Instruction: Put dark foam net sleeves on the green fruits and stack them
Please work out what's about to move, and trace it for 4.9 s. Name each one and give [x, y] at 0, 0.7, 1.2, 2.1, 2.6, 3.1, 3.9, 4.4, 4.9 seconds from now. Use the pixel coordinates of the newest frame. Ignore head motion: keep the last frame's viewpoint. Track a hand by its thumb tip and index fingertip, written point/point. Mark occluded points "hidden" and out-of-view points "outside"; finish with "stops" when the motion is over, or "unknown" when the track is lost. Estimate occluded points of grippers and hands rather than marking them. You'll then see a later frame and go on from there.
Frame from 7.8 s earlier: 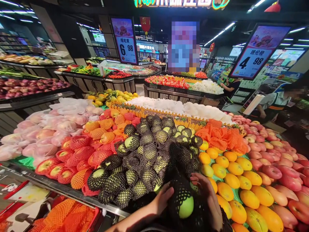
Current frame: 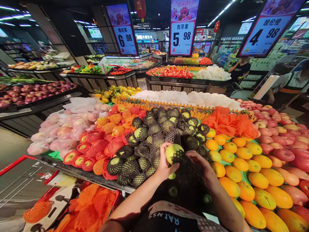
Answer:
green apple: [174, 154] [181, 159] [184, 166] [191, 166] hidden hidden hidden hidden hidden
dark foam net sleeve: [185, 165] [185, 168] [185, 163] [191, 163] hidden hidden hidden hidden hidden
left hand: [179, 163]/[170, 145] [175, 164]/[179, 151] [176, 155]/[182, 157] [185, 163]/[181, 161] [180, 177]/[177, 172] [182, 157]/[174, 160] [177, 154]/[181, 153] [173, 150]/[178, 148] [164, 146]/[169, 145]
right hand: [207, 163]/[186, 155] [196, 157]/[195, 159] [191, 153]/[182, 156] [198, 159]/[190, 155] unknown

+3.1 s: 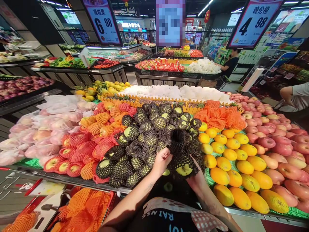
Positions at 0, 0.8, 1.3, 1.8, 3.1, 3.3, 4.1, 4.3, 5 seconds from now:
green apple: hidden hidden hidden hidden hidden [195, 115] [184, 156] [178, 166] [175, 178]
dark foam net sleeve: hidden hidden hidden hidden hidden hidden hidden [201, 148] [195, 170]
left hand: [175, 154]/[167, 157] [169, 151]/[174, 150] [166, 147]/[171, 145] [157, 144]/[161, 143] [155, 147]/[160, 147] [154, 147]/[159, 147] [181, 172]/[178, 148] [180, 173]/[181, 155] [168, 174]/[182, 174]

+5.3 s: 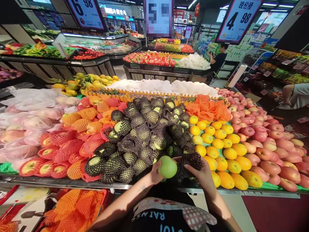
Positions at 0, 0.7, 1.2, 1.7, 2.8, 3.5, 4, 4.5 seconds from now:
green apple: [168, 167] [159, 172] [164, 182] [161, 169] [142, 169] [143, 176] [166, 164] [209, 171]
dark foam net sleeve: [190, 163] [178, 162] [184, 159] hidden [158, 160] [150, 164] [166, 162] [214, 170]
left hand: [160, 162]/[174, 162] [151, 170]/[165, 163] [164, 201]/[173, 178] [166, 180]/[165, 161] [144, 170]/[145, 159] [146, 188]/[149, 163] [163, 164]/[163, 160] [210, 180]/[203, 158]
right hand: [185, 165]/[188, 159] [177, 175]/[177, 165] [185, 160]/[182, 160] unknown

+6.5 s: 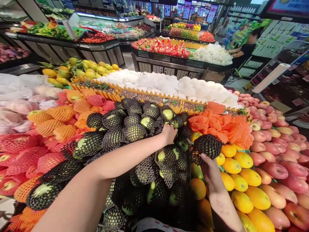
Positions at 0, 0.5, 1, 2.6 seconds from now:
green apple: [207, 148] [202, 143] [200, 149] [193, 141]
dark foam net sleeve: [207, 147] [202, 143] [200, 149] [193, 141]
green apple in dark net: [168, 115] [165, 104] [131, 103] [136, 106]
left hand: [171, 144]/[176, 131] [167, 110]/[163, 96] [140, 99]/[127, 98] unknown
right hand: [199, 155]/[200, 149] [195, 148]/[202, 138] [193, 154]/[202, 142] [185, 147]/[197, 137]

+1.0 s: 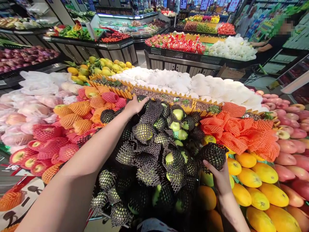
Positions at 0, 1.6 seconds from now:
green apple: [213, 157] [205, 147]
dark foam net sleeve: [213, 156] [205, 146]
right hand: [205, 161]/[215, 149] [195, 152]/[209, 142]

